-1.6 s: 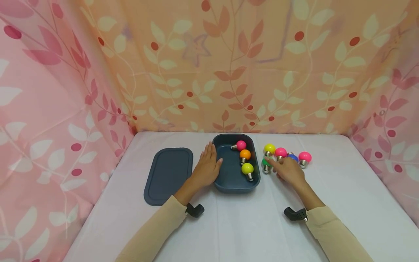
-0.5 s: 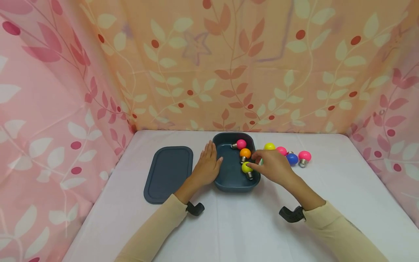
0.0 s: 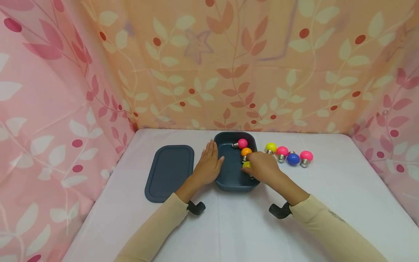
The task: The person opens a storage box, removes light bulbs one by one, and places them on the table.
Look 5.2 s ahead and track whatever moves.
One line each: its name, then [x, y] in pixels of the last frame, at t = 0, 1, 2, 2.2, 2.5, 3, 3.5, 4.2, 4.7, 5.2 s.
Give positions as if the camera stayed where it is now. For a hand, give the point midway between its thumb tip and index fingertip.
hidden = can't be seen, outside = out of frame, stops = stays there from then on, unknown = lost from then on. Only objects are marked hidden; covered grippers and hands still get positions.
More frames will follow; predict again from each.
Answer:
yellow light bulb: [247, 167] [241, 168] [246, 160] [250, 159] [257, 158] [266, 158] [273, 159] [283, 161] stops
right hand: [245, 168] [244, 171] [246, 159] [250, 158] [257, 157] [267, 156] [275, 157] [285, 159] [286, 162] [285, 164]

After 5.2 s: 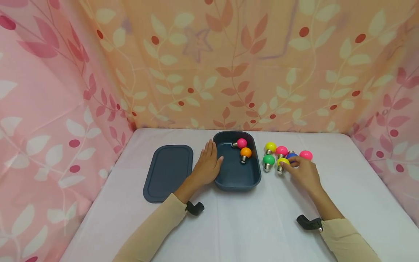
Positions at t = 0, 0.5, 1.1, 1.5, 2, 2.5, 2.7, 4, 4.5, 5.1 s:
right hand: [285, 164] [283, 164] [282, 164] [283, 164] [285, 163] [287, 162] [288, 162] [279, 159] [257, 157] [244, 154]

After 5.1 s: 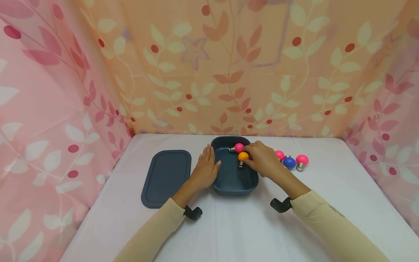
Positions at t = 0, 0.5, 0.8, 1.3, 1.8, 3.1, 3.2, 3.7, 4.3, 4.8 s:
orange light bulb: [243, 158] [241, 158] [240, 158] [240, 159] [239, 160] [258, 161] [261, 162] [276, 168] [291, 172] [294, 171]
right hand: [242, 157] [237, 158] [239, 159] [241, 161] [241, 161] [258, 163] [262, 164] [276, 170] [292, 176] [295, 176]

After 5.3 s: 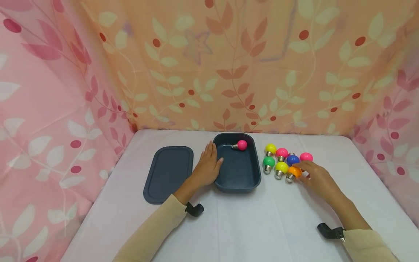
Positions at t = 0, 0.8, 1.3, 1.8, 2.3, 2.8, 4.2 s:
orange light bulb: [293, 173] [294, 175] [297, 182] stops
right hand: [296, 174] [296, 175] [299, 173] [284, 162] [260, 153] [246, 151] [239, 146]

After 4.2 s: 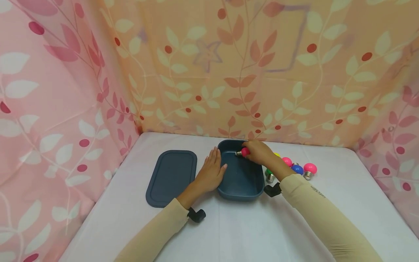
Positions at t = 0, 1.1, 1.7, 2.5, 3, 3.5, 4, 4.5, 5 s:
pink light bulb: [244, 152] [242, 157] [245, 157] [254, 161] [264, 164] [279, 170] [294, 175] [310, 182] [323, 191]
right hand: [243, 153] [241, 158] [242, 159] [252, 163] [262, 166] [278, 172] [295, 178] [311, 183] [324, 193]

